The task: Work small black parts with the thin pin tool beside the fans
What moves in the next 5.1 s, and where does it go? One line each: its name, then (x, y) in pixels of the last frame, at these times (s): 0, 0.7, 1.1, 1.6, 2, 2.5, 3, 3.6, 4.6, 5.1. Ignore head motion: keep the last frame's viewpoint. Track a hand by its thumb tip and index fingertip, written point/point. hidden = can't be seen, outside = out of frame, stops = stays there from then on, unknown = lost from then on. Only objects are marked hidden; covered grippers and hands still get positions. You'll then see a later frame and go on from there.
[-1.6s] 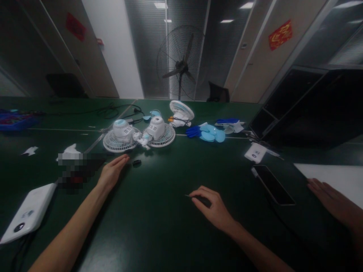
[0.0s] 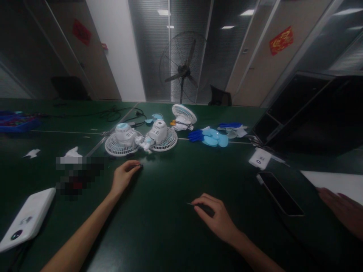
thin pin tool with dark handle: (199, 206) (198, 206) (198, 210) (197, 214) (195, 214) (194, 213) (191, 212) (192, 210) (189, 212) (189, 209)
small black part with green board: (140, 166) (140, 166) (138, 169) (140, 172) (146, 176) (176, 208) stops
left hand: (141, 167)/(139, 164) (141, 167)/(139, 162) (139, 167)/(138, 162) (139, 172)/(141, 170) (145, 177)/(149, 175) (177, 214)/(184, 195) (176, 211)/(183, 197) (176, 211)/(183, 198) (176, 213)/(184, 195) (176, 215)/(183, 200)
right hand: (197, 207)/(193, 206) (197, 208)/(193, 207) (195, 211)/(191, 210) (195, 216)/(190, 214) (194, 217)/(189, 214) (193, 214)/(188, 212) (193, 214)/(187, 211) (193, 212)/(187, 209) (191, 214)/(183, 209) (192, 211)/(185, 207)

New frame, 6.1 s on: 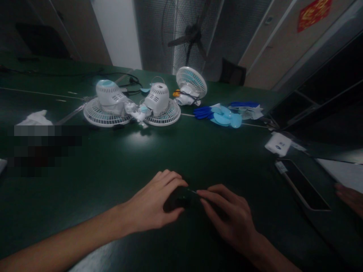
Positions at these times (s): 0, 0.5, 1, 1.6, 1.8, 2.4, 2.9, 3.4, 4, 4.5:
thin pin tool with dark handle: (204, 196) (206, 196) (206, 197) (207, 197) (206, 197) (206, 197) (206, 198) (204, 199) (203, 203) (200, 205)
small black part with green board: (183, 196) (165, 164) (132, 137) (134, 138) (134, 138) (134, 137) (138, 139) (153, 154) (179, 195) (179, 199)
left hand: (180, 210)/(188, 190) (163, 169)/(168, 163) (129, 140)/(132, 135) (132, 138)/(131, 133) (132, 138)/(132, 133) (133, 138)/(132, 133) (136, 141)/(138, 138) (152, 156)/(154, 155) (177, 201)/(189, 187) (180, 206)/(191, 190)
right hand: (206, 200)/(198, 194) (207, 200)/(199, 193) (208, 201)/(199, 193) (208, 202)/(199, 194) (208, 202)/(199, 194) (207, 202)/(198, 194) (208, 203)/(199, 194) (206, 203)/(197, 195) (205, 207)/(195, 201) (203, 209)/(193, 204)

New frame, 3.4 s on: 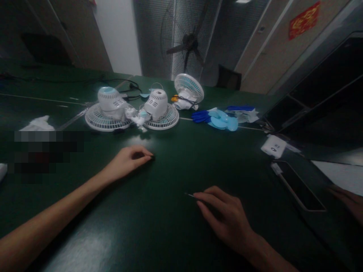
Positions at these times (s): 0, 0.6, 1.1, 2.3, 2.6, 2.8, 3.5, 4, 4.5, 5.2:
small black part with green board: (152, 157) (177, 196) (177, 200) (141, 148) (135, 143) (135, 143) (137, 142) stops
left hand: (151, 158)/(152, 158) (175, 202)/(186, 189) (178, 207)/(188, 191) (138, 149)/(142, 146) (132, 148)/(128, 140) (129, 147)/(124, 146) (136, 141)/(134, 137) (137, 142)/(136, 139) (138, 145)/(139, 141) (137, 146)/(140, 141)
right hand: (202, 203)/(193, 196) (202, 207)/(192, 202) (200, 209)/(190, 204) (206, 206)/(197, 197) (207, 206)/(197, 198) (206, 205)/(197, 198) stops

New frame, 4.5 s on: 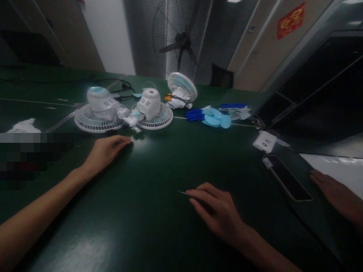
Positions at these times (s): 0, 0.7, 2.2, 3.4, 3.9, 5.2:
small black part with green board: (130, 144) (130, 144) (170, 193) (173, 193) (176, 192) (123, 146)
left hand: (129, 145)/(131, 141) (129, 146)/(132, 142) (167, 198)/(179, 181) (168, 207)/(180, 186) (169, 201)/(178, 199) (119, 145)/(118, 143)

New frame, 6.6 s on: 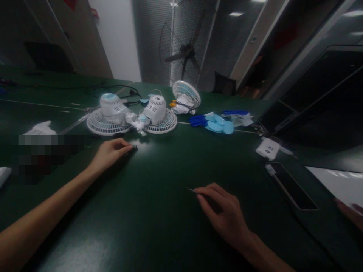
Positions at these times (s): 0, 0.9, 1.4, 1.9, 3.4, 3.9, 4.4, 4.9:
thin pin tool with dark handle: (202, 195) (201, 197) (195, 203) (191, 204) (197, 203) stops
small black part with green board: (133, 148) (158, 170) (173, 196) (175, 201) (136, 149) stops
left hand: (133, 147)/(130, 148) (154, 174)/(157, 173) (171, 202)/(175, 197) (174, 206)/(179, 200) (132, 154)/(133, 142) (128, 147)/(127, 146) (130, 146)/(131, 143) (137, 147)/(136, 143)
right hand: (202, 198)/(194, 192) (200, 199)/(192, 194) (196, 206)/(188, 202) (191, 209)/(182, 202) (199, 206)/(190, 199) stops

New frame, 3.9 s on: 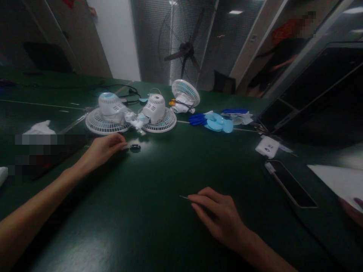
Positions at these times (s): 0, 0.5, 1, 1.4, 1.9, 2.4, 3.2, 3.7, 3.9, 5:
small black part with green board: (135, 147) (135, 147) (136, 146) (136, 146) (161, 172) (174, 196) (169, 184) (125, 142) (125, 143) (128, 143)
left hand: (127, 146)/(125, 145) (128, 145)/(129, 143) (135, 146)/(135, 142) (136, 148)/(137, 142) (159, 174)/(163, 169) (174, 200)/(182, 190) (163, 185)/(172, 183) (123, 147)/(122, 138) (120, 147)/(117, 144) (130, 143)/(128, 142)

